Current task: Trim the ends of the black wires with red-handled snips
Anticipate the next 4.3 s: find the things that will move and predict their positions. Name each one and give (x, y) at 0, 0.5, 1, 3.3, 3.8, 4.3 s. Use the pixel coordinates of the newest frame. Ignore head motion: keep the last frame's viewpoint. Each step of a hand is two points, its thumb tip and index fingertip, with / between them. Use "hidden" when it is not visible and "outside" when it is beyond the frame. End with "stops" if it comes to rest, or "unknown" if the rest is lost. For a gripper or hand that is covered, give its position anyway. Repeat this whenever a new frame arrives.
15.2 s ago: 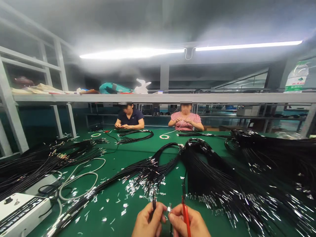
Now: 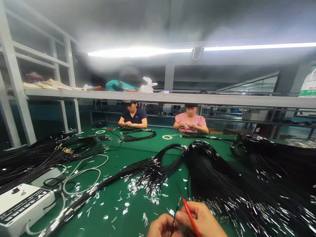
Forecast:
red-handled snips: (188, 211) (196, 210) (193, 213) (198, 219) (180, 236) (196, 217)
black wire with stripped ends: (174, 223) (174, 222) (174, 222) (166, 221) (168, 234) (171, 227)
right hand: (174, 214)/(184, 222) (181, 207)/(183, 219) (180, 213)/(181, 223) (186, 220)/(191, 230) outside outside

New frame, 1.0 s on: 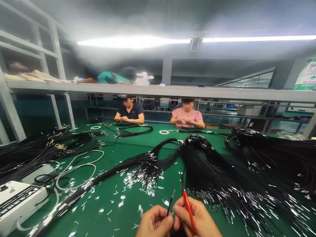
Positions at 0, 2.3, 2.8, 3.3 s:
red-handled snips: (187, 203) (192, 208) (175, 225) (191, 207)
black wire with stripped ends: (168, 212) (161, 212) (163, 223) (165, 217)
left hand: (176, 216)/(172, 222) (172, 210)/(172, 223) unknown
right hand: (175, 204)/(176, 212) (181, 210)/(185, 219) (183, 234)/outside (180, 226)/outside

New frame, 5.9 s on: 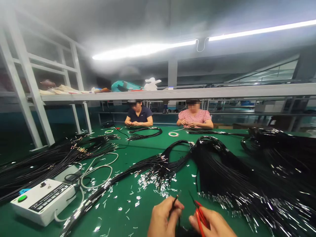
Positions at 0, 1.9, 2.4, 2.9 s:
red-handled snips: hidden (199, 197) (197, 201) (200, 209)
black wire with stripped ends: (171, 211) (176, 208) (179, 210) (184, 216)

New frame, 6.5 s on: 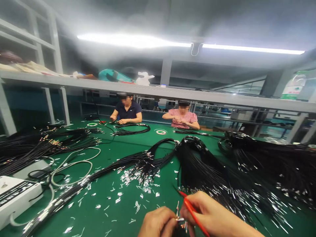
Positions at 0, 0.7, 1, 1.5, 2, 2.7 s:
red-handled snips: (190, 206) (185, 199) (193, 193) (175, 199) (177, 205) (178, 196)
black wire with stripped ends: (178, 223) (172, 221) (162, 206) (167, 208) (173, 219) (165, 205)
left hand: (176, 219)/(179, 230) (175, 220)/(180, 226) (165, 200)/(167, 208) (169, 203)/(171, 213) (172, 216)/(177, 222) (167, 203)/(161, 205)
right hand: (186, 214)/(188, 230) (179, 217)/(184, 232) (179, 193)/(176, 203) (168, 200)/(170, 198) (176, 214)/(180, 217) (167, 199)/(163, 202)

